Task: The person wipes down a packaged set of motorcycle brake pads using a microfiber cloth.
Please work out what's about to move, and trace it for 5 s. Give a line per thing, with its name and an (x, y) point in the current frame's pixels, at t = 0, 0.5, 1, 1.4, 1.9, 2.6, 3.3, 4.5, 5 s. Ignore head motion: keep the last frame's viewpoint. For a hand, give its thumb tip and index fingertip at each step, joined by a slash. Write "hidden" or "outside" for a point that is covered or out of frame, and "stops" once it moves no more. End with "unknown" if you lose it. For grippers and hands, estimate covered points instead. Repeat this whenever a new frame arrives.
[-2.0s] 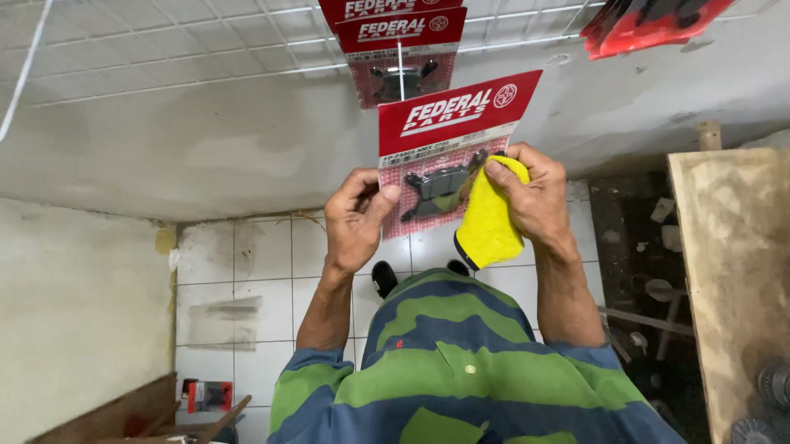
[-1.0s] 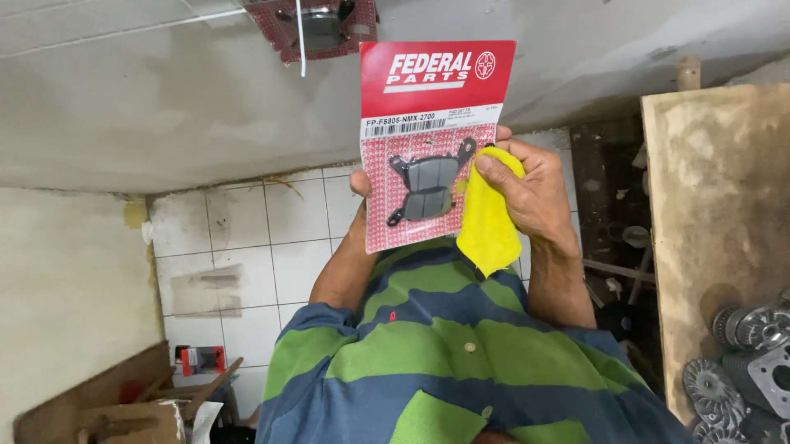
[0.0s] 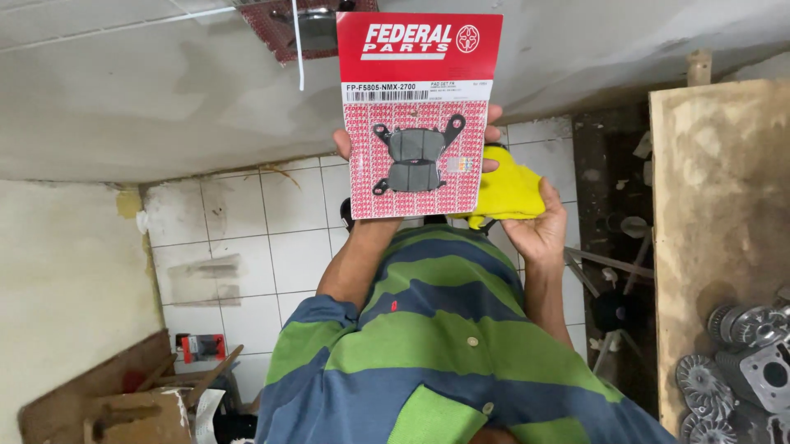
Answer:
red Federal Parts brake pad package: (417, 116) (394, 112) (429, 134) (405, 123) (411, 121) (416, 119) (398, 119) (406, 125) (450, 123)
yellow and gray microfiber cloth: (506, 191) (549, 165) (494, 77) (445, 155) (442, 153) (433, 137) (436, 175) (446, 122) (408, 145)
left hand: (329, 133)/(457, 81) (317, 145)/(434, 75) (417, 174)/(455, 137) (357, 154)/(438, 89) (352, 159)/(442, 88) (350, 165)/(458, 80) (319, 163)/(435, 74) (405, 123)/(474, 106) (414, 122)/(488, 112)
right hand: (547, 181)/(525, 169) (655, 186)/(601, 138) (448, 154)/(438, 140) (423, 204)/(415, 188) (429, 195)/(422, 163) (418, 197)/(423, 142) (427, 221)/(422, 177) (447, 170)/(445, 122) (399, 200)/(397, 140)

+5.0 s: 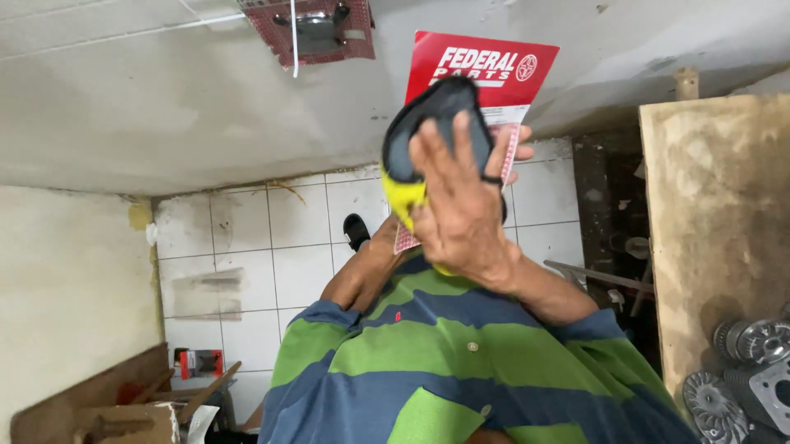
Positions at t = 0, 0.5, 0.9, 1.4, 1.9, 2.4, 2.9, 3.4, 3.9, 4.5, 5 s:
red Federal Parts brake pad package: (469, 130) (439, 128) (429, 127) (427, 128) (433, 128) (451, 126) (428, 122) (413, 117) (428, 117) (417, 122) (447, 126)
yellow and gray microfiber cloth: (430, 148) (437, 170) (429, 185) (448, 165) (457, 147) (419, 182) (432, 183) (432, 193) (427, 186) (440, 176) (435, 169)
left hand: (437, 126)/(505, 121) (369, 175)/(459, 97) (358, 163)/(463, 88) (347, 165)/(458, 84) (369, 170)/(456, 87) (384, 139)/(476, 98) (361, 167)/(456, 78) (342, 168)/(438, 83) (369, 160)/(456, 79) (342, 166)/(456, 76) (377, 167)/(451, 90)
right hand: (419, 201)/(420, 142) (447, 215)/(440, 163) (430, 231)/(419, 186) (446, 206)/(445, 153) (457, 183)/(458, 129) (425, 213)/(410, 182) (437, 220)/(427, 174) (435, 213)/(435, 164) (416, 226)/(406, 189) (436, 205)/(434, 162) (428, 197)/(426, 154)

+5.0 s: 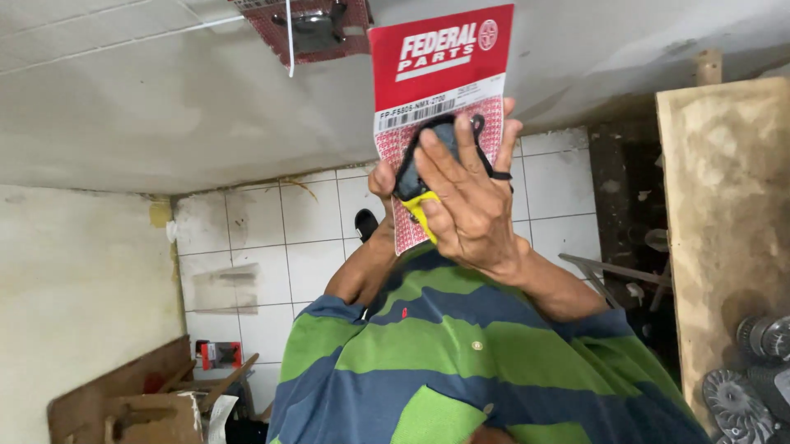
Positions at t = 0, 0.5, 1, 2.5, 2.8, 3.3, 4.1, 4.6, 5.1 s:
red Federal Parts brake pad package: (441, 123) (410, 108) (382, 116) (385, 114) (397, 114) (384, 113) (409, 120) (421, 128) (431, 148)
yellow and gray microfiber cloth: (432, 166) (424, 203) (480, 182) (474, 165) (480, 178) (511, 153) (495, 155) (513, 150) (518, 155)
left hand: (371, 168)/(445, 86) (337, 145)/(442, 66) (308, 186)/(416, 56) (395, 159)/(392, 127) (410, 162)/(405, 129) (390, 168)/(382, 133) (406, 177)/(412, 173) (413, 185)/(417, 186) (419, 194)/(419, 205)
right hand: (426, 196)/(422, 153) (417, 239)/(402, 212) (498, 181)/(488, 148) (479, 156)/(487, 128) (473, 156)/(505, 129) (493, 145)/(499, 128) (468, 154)/(511, 133) (481, 147)/(491, 121) (484, 156)/(495, 140)

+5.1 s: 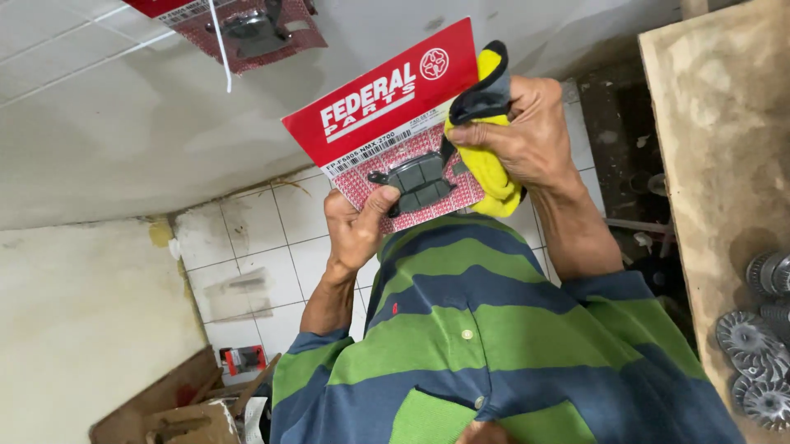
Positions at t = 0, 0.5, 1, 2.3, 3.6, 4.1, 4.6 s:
red Federal Parts brake pad package: (395, 136) (412, 129) (366, 119) (368, 114) (408, 128) (401, 131) (385, 132)
yellow and gray microfiber cloth: (485, 130) (481, 117) (462, 161) (454, 162) (478, 168) (487, 144) (483, 140)
left hand: (390, 186)/(393, 196) (408, 186)/(409, 189) (372, 174)/(377, 165) (387, 168)/(381, 140) (399, 178)/(402, 172) (399, 184)/(403, 186) (390, 191)/(392, 186)
right hand: (450, 137)/(458, 117) (443, 127)/(454, 116) (435, 165)/(437, 156) (442, 141)/(447, 143) (465, 175)/(459, 155) (470, 139)/(468, 139) (455, 122)/(461, 118)

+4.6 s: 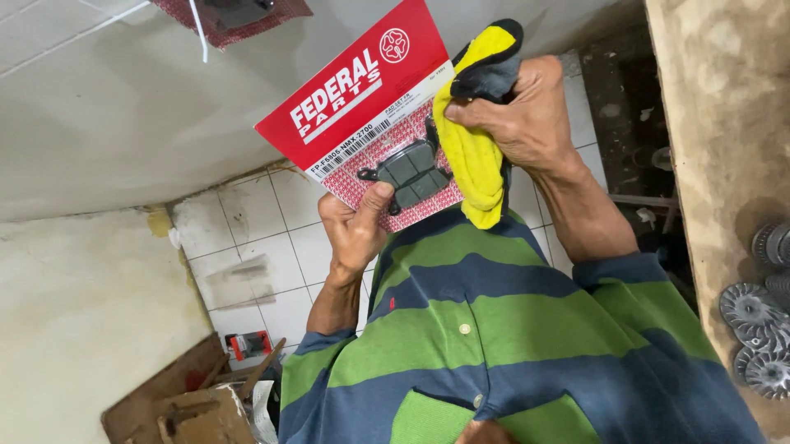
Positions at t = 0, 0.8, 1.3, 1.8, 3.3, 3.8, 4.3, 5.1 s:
red Federal Parts brake pad package: (377, 121) (414, 131) (397, 126) (349, 113) (404, 125) (419, 131) (381, 121) (387, 123)
yellow and gray microfiber cloth: (479, 126) (475, 144) (488, 139) (455, 167) (472, 136) (470, 128) (483, 137) (483, 134)
left hand: (385, 183)/(387, 177) (409, 183)/(412, 186) (397, 185)/(401, 181) (373, 165)/(370, 143) (397, 181)/(401, 183) (409, 180)/(409, 175) (389, 183)/(390, 187) (389, 181)/(394, 180)
right hand: (449, 108)/(454, 103) (441, 150)/(449, 124) (458, 110)/(465, 100) (444, 146)/(446, 138) (429, 148)/(437, 119) (434, 144)/(442, 115) (446, 121)/(460, 117) (450, 148)/(455, 128)

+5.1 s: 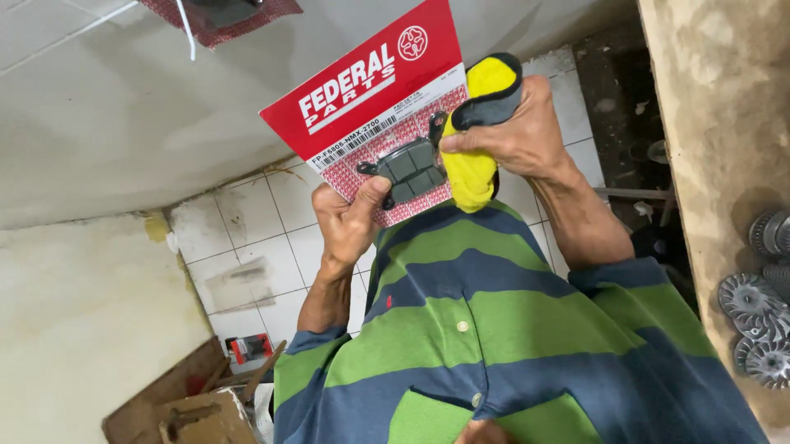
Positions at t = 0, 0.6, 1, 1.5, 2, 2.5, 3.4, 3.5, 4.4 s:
red Federal Parts brake pad package: (380, 121) (401, 124) (414, 127) (406, 138) (357, 114) (351, 106) (410, 142) (410, 136) (402, 130)
yellow and gray microfiber cloth: (476, 130) (478, 130) (456, 125) (488, 113) (461, 162) (479, 137) (503, 106) (497, 105) (499, 131)
left hand: (384, 179)/(389, 178) (400, 184)/(403, 192) (407, 180)/(407, 172) (406, 191)/(407, 193) (375, 172)/(377, 159) (376, 167)/(367, 143) (402, 196)/(405, 195) (405, 196)/(408, 195) (402, 184)/(406, 188)
right hand: (443, 144)/(448, 124) (434, 130)/(445, 107) (409, 162)/(426, 103) (445, 100)/(462, 78) (437, 153)/(445, 139) (459, 121)/(466, 123) (455, 107)/(473, 84) (445, 104)/(469, 93) (474, 112)/(495, 100)

